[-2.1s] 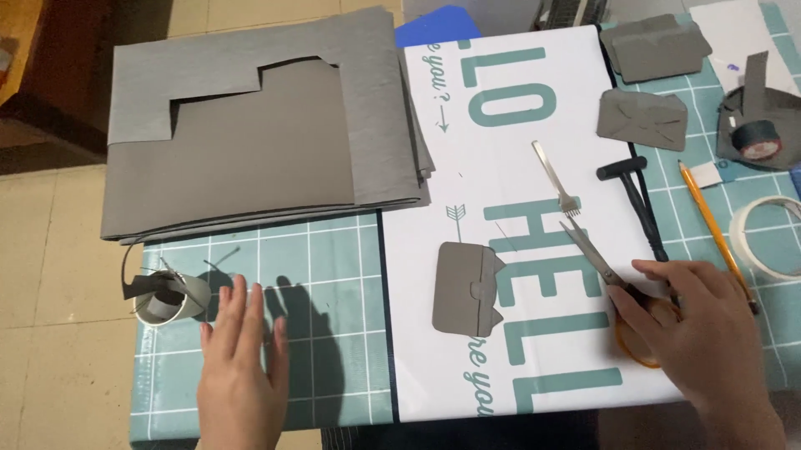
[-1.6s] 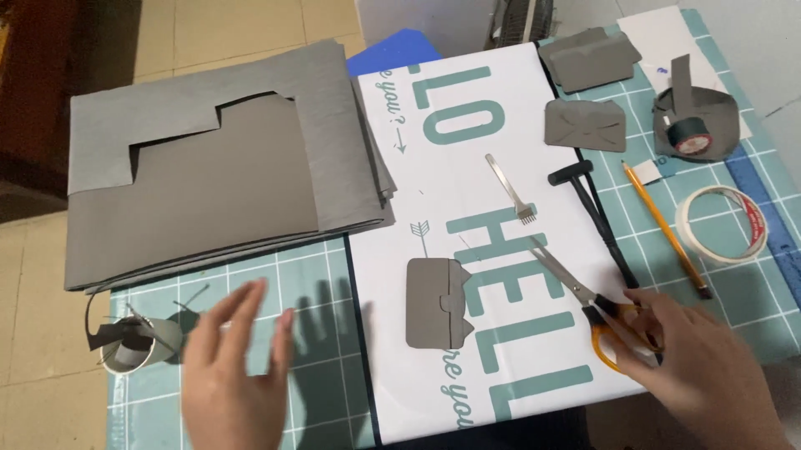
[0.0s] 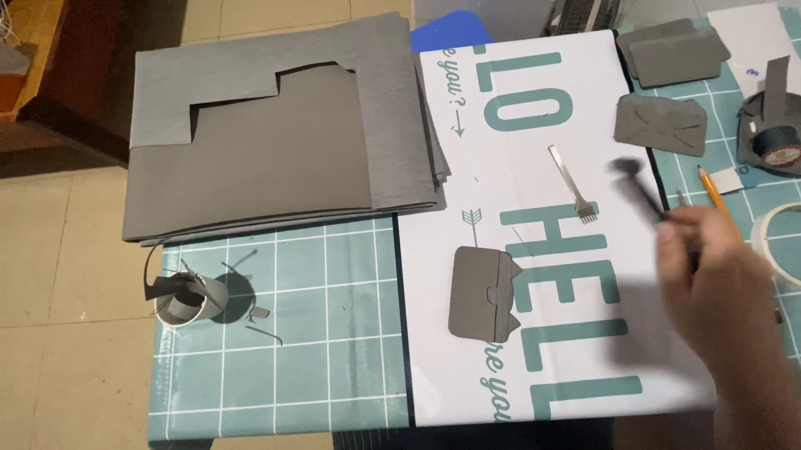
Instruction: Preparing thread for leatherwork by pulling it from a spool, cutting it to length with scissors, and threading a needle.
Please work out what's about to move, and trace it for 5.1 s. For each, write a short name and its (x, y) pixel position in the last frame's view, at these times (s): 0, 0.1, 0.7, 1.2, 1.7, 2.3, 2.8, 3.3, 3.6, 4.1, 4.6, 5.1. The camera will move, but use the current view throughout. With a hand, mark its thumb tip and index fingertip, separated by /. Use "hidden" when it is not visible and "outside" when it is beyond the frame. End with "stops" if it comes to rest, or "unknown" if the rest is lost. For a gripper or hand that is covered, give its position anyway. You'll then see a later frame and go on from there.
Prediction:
small black hammer: (653, 206) (599, 237) (493, 289) (481, 280) (628, 237) (668, 243) stops
dark green thread spool: (778, 148) (778, 148) (778, 148) (778, 148) (778, 148) (778, 148) (778, 148) outside (551, 147) (498, 173) stops
right hand: (665, 236)/(669, 223) (622, 259)/(605, 230) (547, 314)/(505, 277) (547, 300)/(503, 268) (642, 289)/(644, 242) (645, 274)/(674, 261) (769, 201)/(770, 201) (799, 128)/outside (589, 145)/(567, 136) (516, 176)/(491, 173) (502, 182)/(506, 158) (530, 160)/(518, 151)

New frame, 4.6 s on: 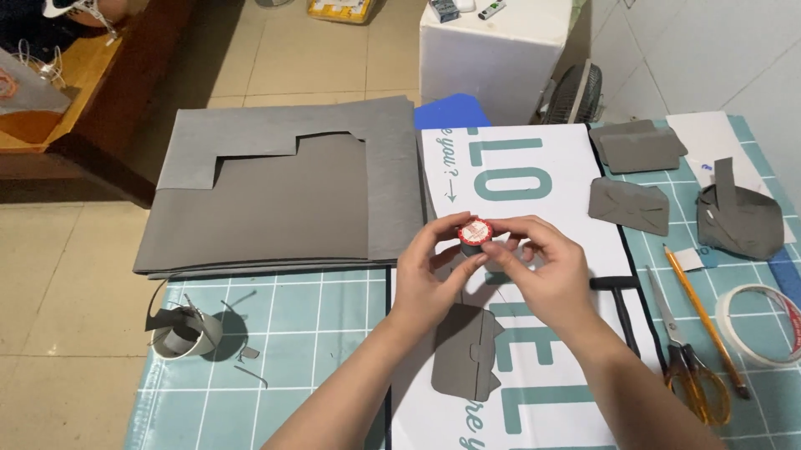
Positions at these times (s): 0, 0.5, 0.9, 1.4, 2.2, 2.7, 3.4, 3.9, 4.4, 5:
dark green thread spool: (474, 236) (476, 239) (471, 253) (455, 242) (447, 232) stops
thin sewing needle: (501, 301) (501, 301) (501, 301) (501, 301) (498, 295) (506, 238) (487, 249) (498, 252) (482, 248) (490, 250)
left hand: (486, 259)/(465, 214) (488, 262)/(470, 213) (469, 275)/(483, 221) (471, 263)/(466, 223) (479, 251)/(482, 241) (468, 252)/(456, 248) (478, 245)/(482, 244) (496, 262)/(497, 257) (468, 238)/(474, 237) (483, 255)/(483, 248)
right hand: (483, 244)/(488, 224) (507, 227)/(498, 219) (515, 223)/(507, 221) (507, 230)/(508, 231) (510, 301)/(513, 303) (518, 249)/(513, 242) (488, 260)/(502, 241) (507, 235)/(496, 229) (505, 244)/(502, 236) (507, 246)/(506, 246)

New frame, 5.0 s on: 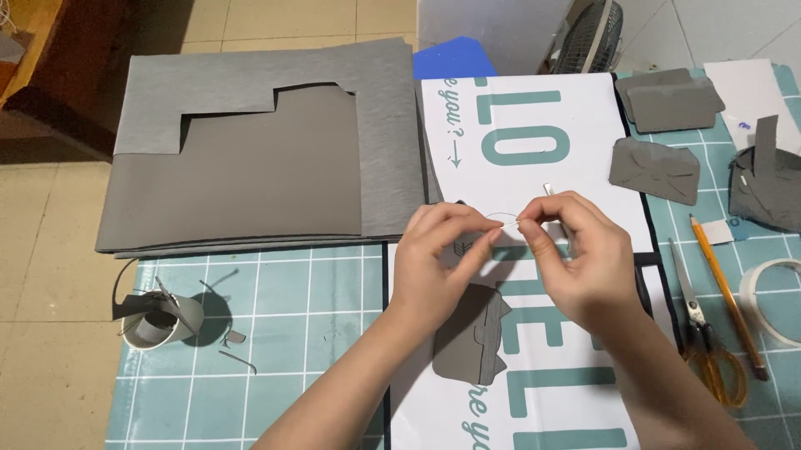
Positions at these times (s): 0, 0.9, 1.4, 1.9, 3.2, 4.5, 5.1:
left hand: (497, 236)/(498, 227) (506, 240)/(508, 239) (508, 244)/(509, 241) stops

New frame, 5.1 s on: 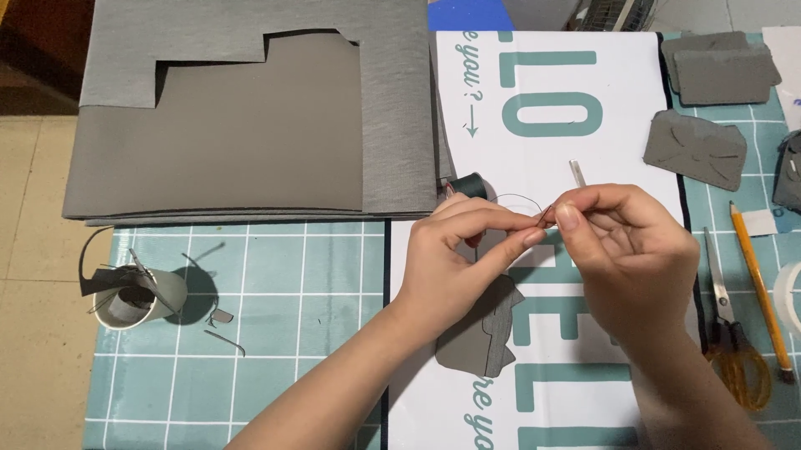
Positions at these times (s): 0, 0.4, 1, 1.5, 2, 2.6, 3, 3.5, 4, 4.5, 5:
right hand: (567, 208)/(566, 203) (566, 209)/(564, 204) (564, 208)/(563, 205) (564, 205)/(565, 202) (553, 213)/(544, 214) (541, 215)/(536, 218) (553, 211)/(548, 216) (580, 207)/(573, 205) (557, 214)/(584, 184) (555, 215)/(612, 189) (554, 215)/(621, 197)

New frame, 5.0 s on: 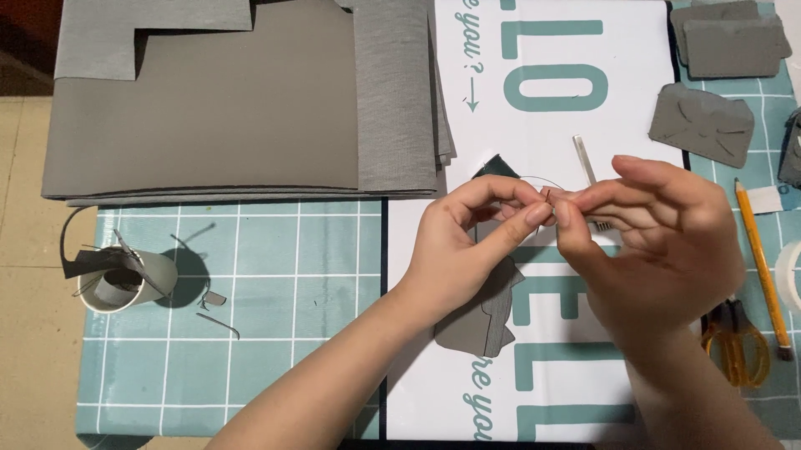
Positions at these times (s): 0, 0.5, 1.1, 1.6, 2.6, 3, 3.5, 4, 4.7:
dark green thread spool: (496, 166) (496, 166) (496, 166) (498, 180) (503, 207) (507, 193) (506, 186) (517, 166) (534, 169)
left hand: (541, 212)/(540, 207) (540, 212)/(540, 206) (541, 213)/(538, 211) (524, 201)/(529, 202) (419, 144)/(423, 168) (492, 200)/(505, 172) (491, 199)/(492, 166) (509, 212)/(514, 184) (522, 194)/(549, 157)
right hand: (559, 191)/(632, 170) (555, 190)/(626, 170) (555, 192)/(608, 158) (534, 213)/(538, 160) (543, 214)/(543, 149) (564, 216)/(552, 182) (595, 189)/(594, 190) (610, 185)/(612, 184) (747, 208)/(765, 207)

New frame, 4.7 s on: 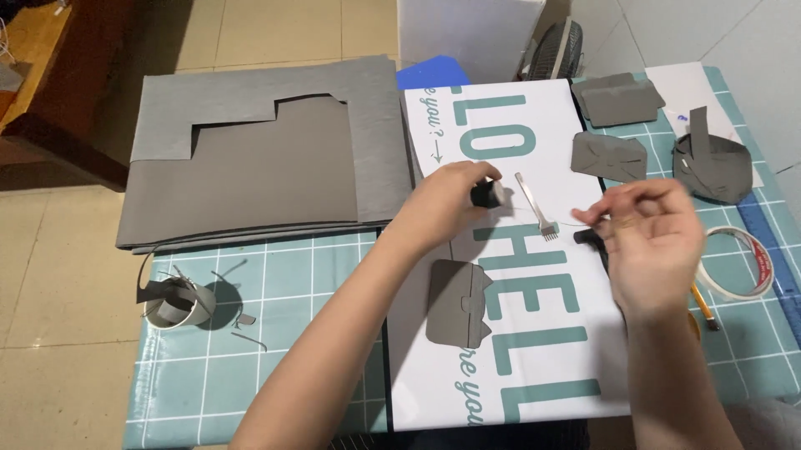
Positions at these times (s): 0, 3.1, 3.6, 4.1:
dark green thread spool: (487, 194) (257, 274) (329, 262) (330, 258)
left hand: (481, 213)/(496, 184) (230, 250)/(268, 259) (325, 279)/(317, 245) (322, 270)/(315, 237)

